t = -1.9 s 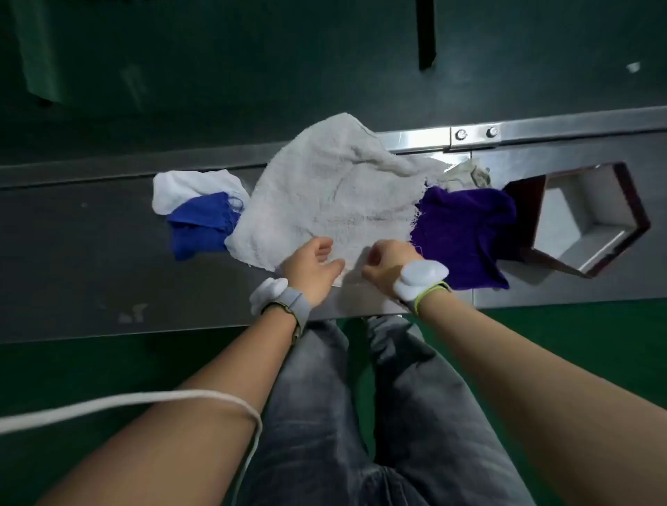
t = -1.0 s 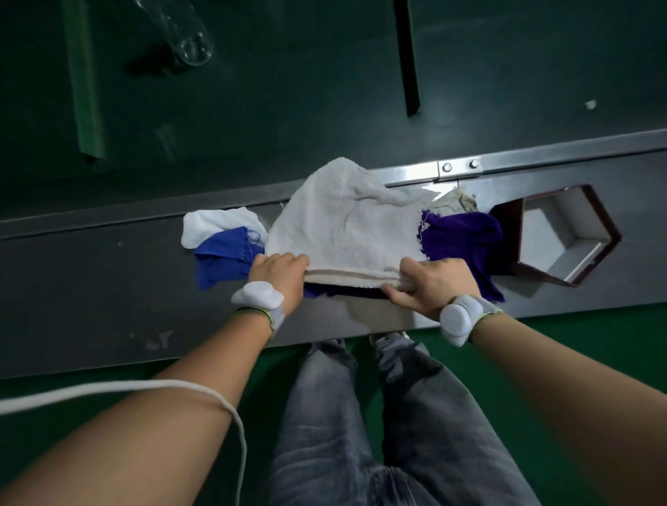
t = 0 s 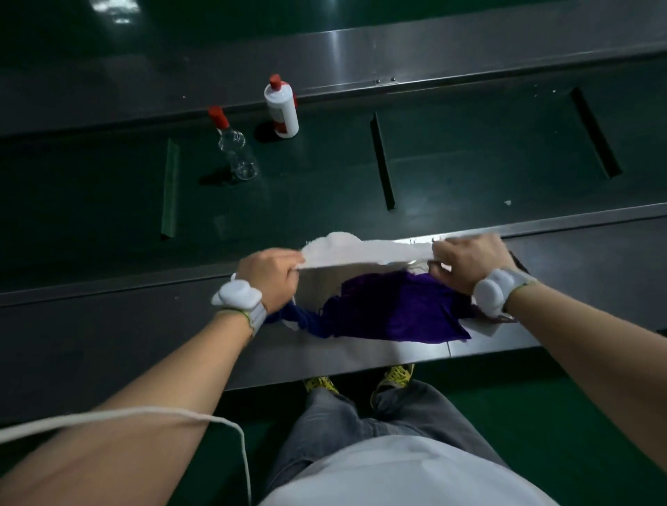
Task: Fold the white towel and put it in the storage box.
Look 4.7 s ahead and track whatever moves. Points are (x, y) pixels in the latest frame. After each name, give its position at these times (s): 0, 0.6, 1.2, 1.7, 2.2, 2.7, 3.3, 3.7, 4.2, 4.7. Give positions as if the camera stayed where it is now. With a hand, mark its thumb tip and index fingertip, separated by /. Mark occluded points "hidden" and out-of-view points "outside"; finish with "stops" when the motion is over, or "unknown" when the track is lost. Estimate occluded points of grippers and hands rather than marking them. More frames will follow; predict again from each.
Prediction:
large off-white towel: (360, 254) (369, 297) (373, 292) (374, 290) (371, 292) (384, 268) (388, 273) (386, 264) (376, 233) (372, 274)
left hand: (291, 266)/(304, 260) (312, 316)/(317, 318) (319, 306)/(306, 310) (319, 307)/(310, 319) (311, 311)/(310, 322) (394, 283)/(391, 279) (402, 292)/(405, 289) (364, 288)/(364, 273) (359, 256)/(356, 241) (339, 267)/(337, 269)
right hand: (431, 259)/(448, 261) (419, 316)/(430, 319) (426, 310)/(440, 313) (418, 304)/(432, 311) (414, 307)/(432, 304) (396, 283)/(392, 286) (406, 279)/(396, 286) (398, 265)/(396, 266) (390, 230)/(384, 230) (405, 255)/(406, 258)

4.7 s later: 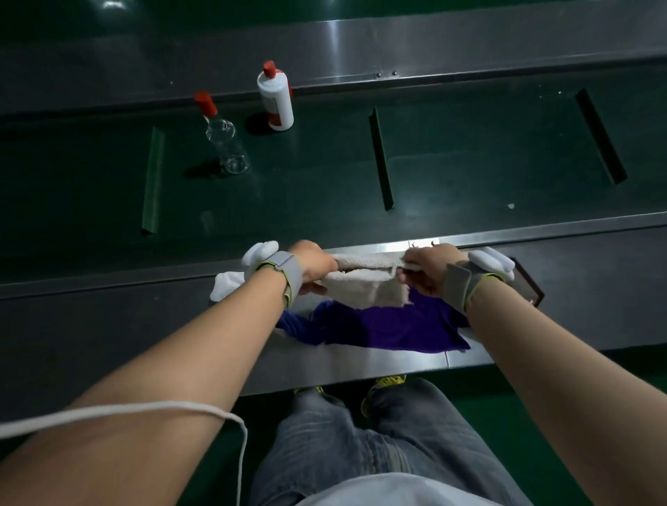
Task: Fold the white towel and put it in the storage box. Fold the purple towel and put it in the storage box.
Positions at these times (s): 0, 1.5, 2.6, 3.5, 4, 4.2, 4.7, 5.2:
large off-white towel: (367, 280) (369, 315) (392, 303) (436, 308) (504, 281) (502, 276) (501, 282) (501, 282)
purple towel: (391, 326) (391, 326) (391, 326) (391, 326) (391, 326) (391, 326) (391, 326) (401, 300)
left hand: (331, 270)/(329, 273) (338, 319)/(340, 318) (405, 329)/(390, 319) (434, 321)/(424, 305) (481, 325)/(470, 312) (483, 324)/(469, 314) (410, 334)/(407, 316) (383, 316)/(380, 286)
right hand: (404, 259)/(405, 262) (408, 325)/(401, 323) (397, 307)/(393, 316) (431, 320)/(439, 307) (509, 283)/(527, 290) (498, 286)/(528, 266) (485, 281)/(509, 255) (422, 312)/(425, 305)

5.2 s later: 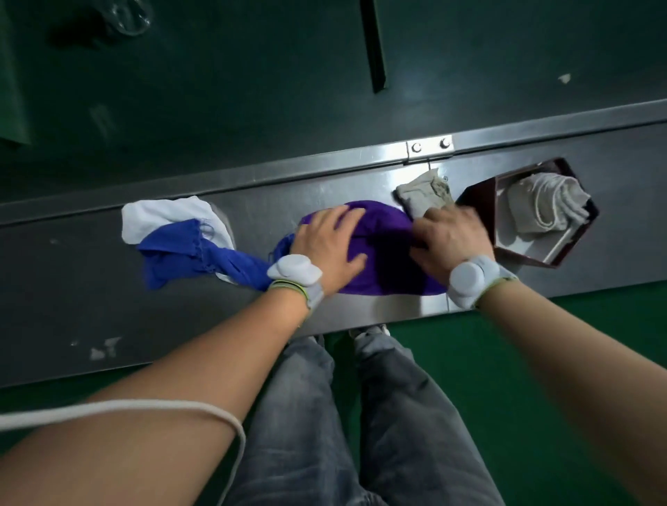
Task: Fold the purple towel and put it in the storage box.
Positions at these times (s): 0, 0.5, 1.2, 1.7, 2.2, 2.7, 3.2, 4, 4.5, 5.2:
purple towel: (380, 248) (326, 288) (279, 116) (302, 115) (306, 109) (311, 174) (300, 204) (298, 145) (307, 65) (338, 261)
left hand: (361, 255)/(357, 213) (275, 258)/(289, 247) (94, 121)/(97, 132) (87, 110)/(87, 136) (118, 125)/(125, 106) (122, 154)/(141, 137) (69, 126)/(91, 91) (83, 110)/(86, 92) (95, 110)/(84, 91) (261, 296)/(253, 302)
right hand: (416, 249)/(421, 237) (357, 284)/(371, 264) (471, 76)/(490, 93) (514, 60)/(496, 60) (546, 30)/(522, 47) (511, 88)/(512, 73) (438, 187)/(459, 207) (510, 67)/(494, 42) (526, 64)/(538, 38) (421, 289)/(433, 290)

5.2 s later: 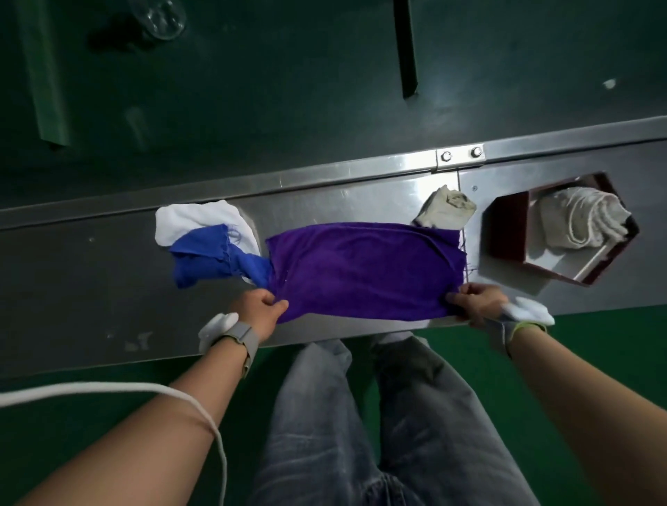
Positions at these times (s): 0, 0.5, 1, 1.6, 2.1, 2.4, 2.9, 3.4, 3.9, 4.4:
purple towel: (365, 271) (362, 270) (372, 272) (429, 269) (428, 271) (421, 272) (425, 274) (416, 277) (418, 270) (401, 189)
left hand: (287, 301)/(279, 306) (280, 307)/(274, 318) (306, 297)/(300, 289) (401, 300)/(387, 298) (383, 294)/(380, 310) (369, 305)/(359, 290) (392, 319)/(383, 284) (382, 320)/(364, 288) (364, 277)/(366, 286) (327, 225)/(331, 234)
right hand: (446, 300)/(459, 303) (444, 253)/(461, 224) (421, 278)/(417, 281) (456, 290)/(477, 296) (459, 298)/(465, 308) (433, 305)/(443, 306) (450, 315)/(439, 301) (433, 314)/(453, 318) (435, 287)/(429, 297) (435, 225)/(444, 227)

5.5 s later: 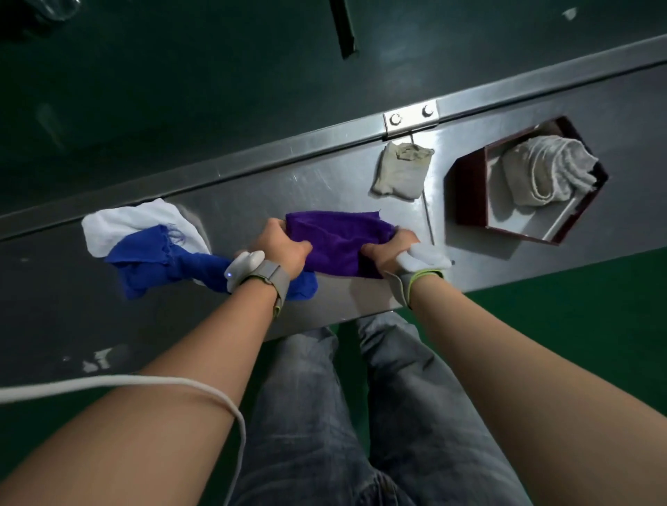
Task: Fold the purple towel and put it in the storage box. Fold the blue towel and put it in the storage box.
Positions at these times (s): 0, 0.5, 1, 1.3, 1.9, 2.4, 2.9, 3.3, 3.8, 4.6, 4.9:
purple towel: (337, 243) (423, 241) (556, 173) (515, 177) (525, 194) stops
blue towel: (182, 265) (182, 265) (182, 265) (182, 265) (182, 265) (206, 273) (144, 303) outside hidden hidden (171, 243)
left hand: (309, 242)/(295, 236) (428, 263)/(417, 246) (486, 208)/(480, 203) (490, 208)/(486, 201) (363, 261)/(370, 236) (215, 286)/(212, 262) (161, 281)/(148, 293) unknown
right hand: (357, 245)/(380, 240) (432, 230)/(413, 243) (560, 188)/(562, 182) (528, 191)/(532, 196) (473, 167)/(484, 174) (279, 283)/(284, 273) (188, 270)/(187, 278) outside unknown

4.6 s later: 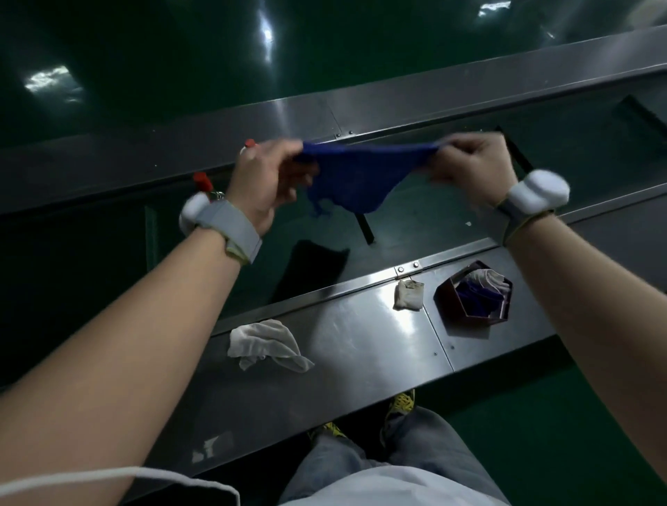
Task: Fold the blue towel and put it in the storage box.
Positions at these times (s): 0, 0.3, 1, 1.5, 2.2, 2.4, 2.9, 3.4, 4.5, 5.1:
blue towel: (360, 174) (348, 303) (342, 326) (342, 326) (351, 339) (350, 341) (355, 339) (376, 343) (486, 287) (479, 287)
left hand: (298, 145)/(308, 153) (316, 339)/(320, 346) (315, 335)/(305, 343) (323, 365)/(312, 383) (318, 331)/(318, 338) (324, 340)/(307, 343) (338, 345)/(332, 350) (368, 356)/(368, 346) (463, 306)/(464, 295) (472, 304)/(457, 304)
right hand: (434, 156)/(422, 155) (404, 337)/(400, 342) (369, 329)/(381, 338) (370, 352)/(375, 370) (386, 338)/(381, 352) (380, 340)/(398, 346) (371, 346)/(380, 351) (375, 352)/(378, 348) (483, 289)/(485, 291) (477, 299)/(477, 291)

